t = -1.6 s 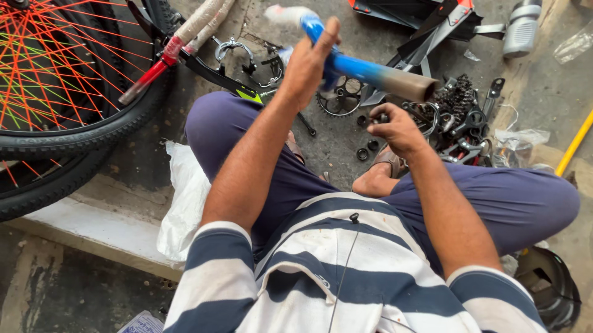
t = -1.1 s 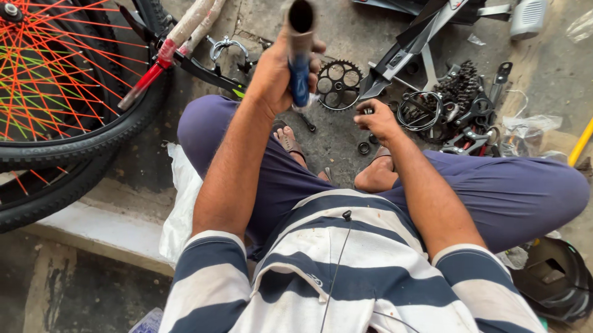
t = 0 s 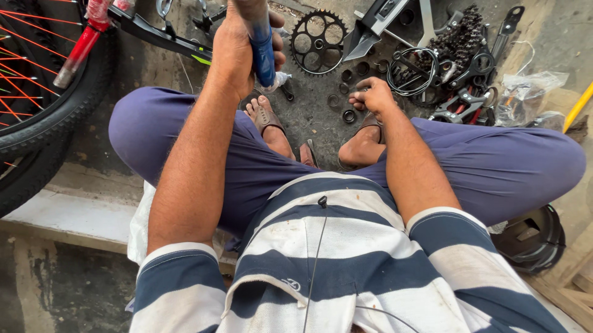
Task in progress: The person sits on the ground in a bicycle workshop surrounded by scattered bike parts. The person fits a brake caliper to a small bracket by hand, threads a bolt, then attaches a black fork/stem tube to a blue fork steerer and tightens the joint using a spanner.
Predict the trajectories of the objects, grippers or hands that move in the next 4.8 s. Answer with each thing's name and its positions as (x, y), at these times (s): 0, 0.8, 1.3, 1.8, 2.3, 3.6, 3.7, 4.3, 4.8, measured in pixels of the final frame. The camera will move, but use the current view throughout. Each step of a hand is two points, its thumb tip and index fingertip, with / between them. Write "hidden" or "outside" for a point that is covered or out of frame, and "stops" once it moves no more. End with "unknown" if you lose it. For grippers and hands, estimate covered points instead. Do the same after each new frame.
blue bicycle fork: (262, 48) (272, 10) outside (285, 8) (288, 18) (287, 6) (284, 20) (273, 38) outside
small black headset ring: (361, 91) outside outside outside (314, 29) outside outside hidden hidden
large steel spanner: (427, 22) (427, 22) (427, 22) (427, 22) (427, 22) hidden hidden hidden (422, 1)
left hand: outside/(274, 23) (292, 31)/outside (300, 24)/outside (306, 32)/outside (300, 54)/outside (307, 24)/outside (304, 31)/outside (289, 47)/(271, 0) outside
right hand: (348, 88)/(346, 79) (363, 10)/outside outside (284, 11)/outside (284, 51)/(291, 2) outside (310, 4)/outside outside (414, 15)/outside

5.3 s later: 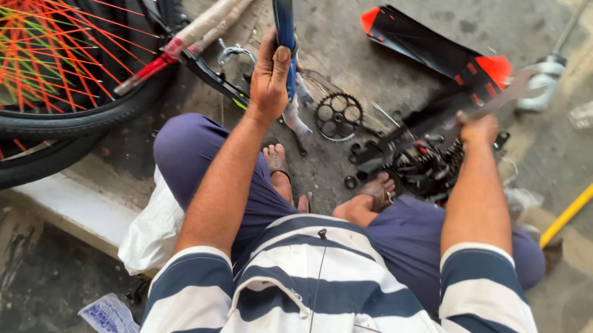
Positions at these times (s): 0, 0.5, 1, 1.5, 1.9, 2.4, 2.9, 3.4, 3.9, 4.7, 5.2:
blue bicycle fork: (288, 56) (310, 78) (313, 100) (313, 103) (312, 103) (312, 103) (320, 106) (323, 101) (303, 102) (301, 102) (317, 83)
large steel spanner: (491, 106) (420, 115) (377, 134) (356, 142) (348, 145) (385, 143) (471, 171) (371, 133) (401, 143) (337, 150) (380, 160)
black and silver mudguard with orange tip: (435, 116) (394, 105) stops
left hand: (285, 53)/(288, 30) (313, 91)/(306, 63) (318, 111)/(307, 90) (319, 115)/(308, 94) (317, 116)/(306, 95) (313, 111)/(302, 91) (333, 116)/(315, 92) (330, 126)/(313, 95) (309, 115)/(298, 91) (300, 110)/(294, 90) (329, 87)/(319, 60)
right hand: (463, 113)/(482, 112) (410, 150)/(415, 125) (353, 162)/(372, 125) (352, 168)/(359, 138) (347, 174)/(351, 151) (359, 174)/(361, 163) (395, 168)/(401, 160) (380, 157)/(383, 145) (376, 165)/(386, 153) (335, 171)/(338, 158) (365, 186)/(367, 174)

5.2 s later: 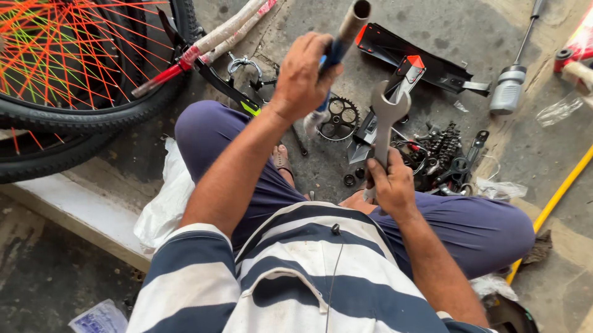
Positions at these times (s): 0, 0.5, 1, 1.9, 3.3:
blue bicycle fork: (331, 60) (317, 44) (333, 44) (346, 18) (341, 46)
small black headset ring: hidden hidden hidden (343, 18) (345, 33)
large steel spanner: (383, 139) (374, 143) (378, 141) (454, 42) (416, 110)
left hand: (340, 65)/(333, 39) (313, 39)/(319, 12) (345, 43)/(334, 25) (342, 27)/(336, 6) (337, 56)/(336, 46)
right hand: (371, 160)/(372, 152) (367, 164)/(367, 152) (370, 161)/(370, 151) (417, 78)/(457, 48) (415, 121)/(420, 112)

